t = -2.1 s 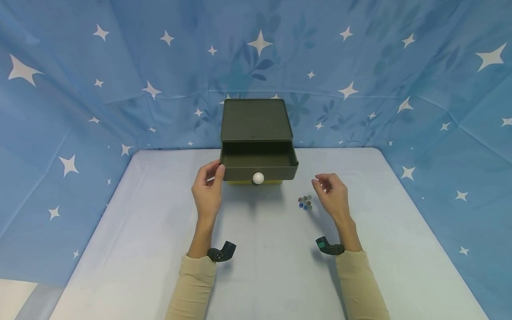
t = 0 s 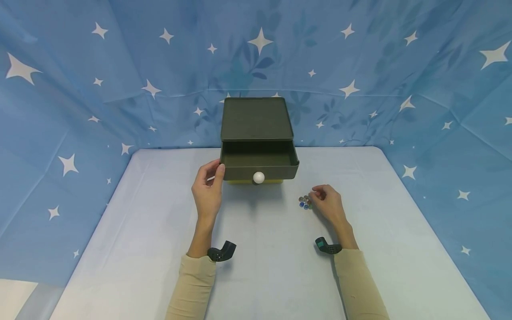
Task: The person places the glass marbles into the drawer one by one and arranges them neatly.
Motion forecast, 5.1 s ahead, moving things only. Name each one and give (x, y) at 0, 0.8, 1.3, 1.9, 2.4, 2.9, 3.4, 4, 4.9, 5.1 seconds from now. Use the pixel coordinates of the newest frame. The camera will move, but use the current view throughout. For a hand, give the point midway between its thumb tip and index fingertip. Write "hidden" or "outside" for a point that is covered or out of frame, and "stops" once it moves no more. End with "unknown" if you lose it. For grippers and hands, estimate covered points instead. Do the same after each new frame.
pale teal glass marble: (310, 196) (310, 197) (310, 197) (310, 196) (311, 193) (311, 187) (310, 181) (309, 170) (295, 160) (295, 160)
right hand: (317, 193) (316, 196) (316, 198) (317, 198) (318, 193) (318, 187) (316, 182) (315, 172) (300, 161) (300, 162)

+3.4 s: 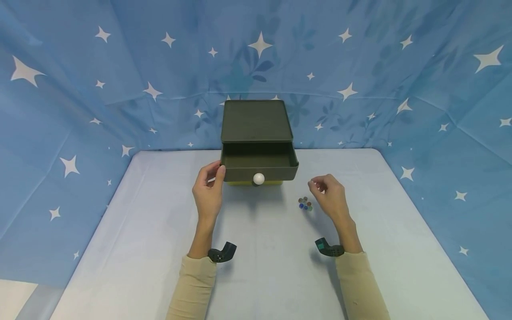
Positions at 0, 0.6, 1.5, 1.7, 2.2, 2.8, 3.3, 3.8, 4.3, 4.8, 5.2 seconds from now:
pale teal glass marble: (310, 182) (309, 171) (295, 160) (294, 161) hidden hidden hidden hidden hidden hidden hidden
right hand: (315, 183) (314, 173) (299, 162) (299, 163) (299, 163) (305, 164) (311, 168) (315, 173) (318, 180) (318, 186) (318, 191)

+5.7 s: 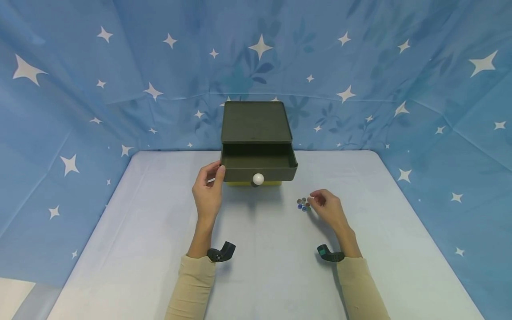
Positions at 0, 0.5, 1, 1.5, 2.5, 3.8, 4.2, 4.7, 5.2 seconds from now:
green glass marble: (308, 209) (307, 208) (306, 207) (306, 208) (307, 205) (306, 192) (305, 183) (302, 173) (296, 165)
right hand: (315, 199) (312, 206) (313, 210) (314, 211) (313, 207) (312, 193) (311, 184) (308, 175) (301, 166)

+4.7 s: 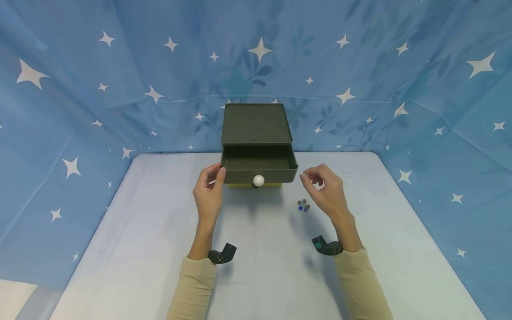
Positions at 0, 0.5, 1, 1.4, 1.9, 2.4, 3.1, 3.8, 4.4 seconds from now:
green glass marble: (302, 174) (296, 166) (292, 165) hidden hidden hidden hidden hidden hidden
right hand: (308, 176) (301, 168) (297, 167) (296, 166) (298, 166) (304, 170) (311, 176) (314, 185) (316, 192)

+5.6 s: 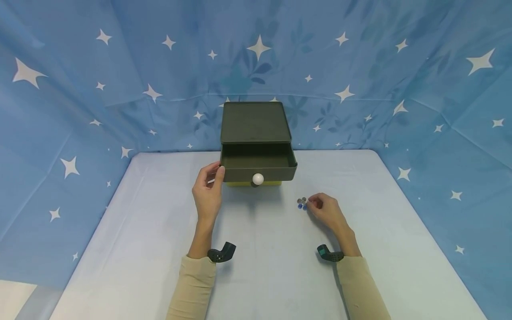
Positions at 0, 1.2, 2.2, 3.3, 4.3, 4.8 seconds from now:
reddish-brown glass marble: (307, 204) (308, 203) (309, 192) (299, 167) (290, 163) hidden
right hand: (313, 203) (314, 205) (313, 193) (304, 169) (296, 166) (300, 168)

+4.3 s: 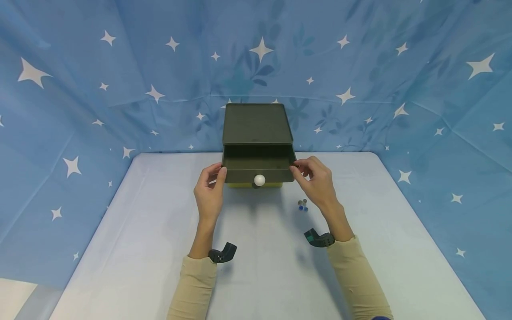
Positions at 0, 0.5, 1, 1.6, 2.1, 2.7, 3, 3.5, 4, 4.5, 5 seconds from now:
right hand: (297, 167) (301, 169) (307, 170) (312, 177) (313, 182) (314, 187) (313, 190) (311, 195) (310, 197) stops

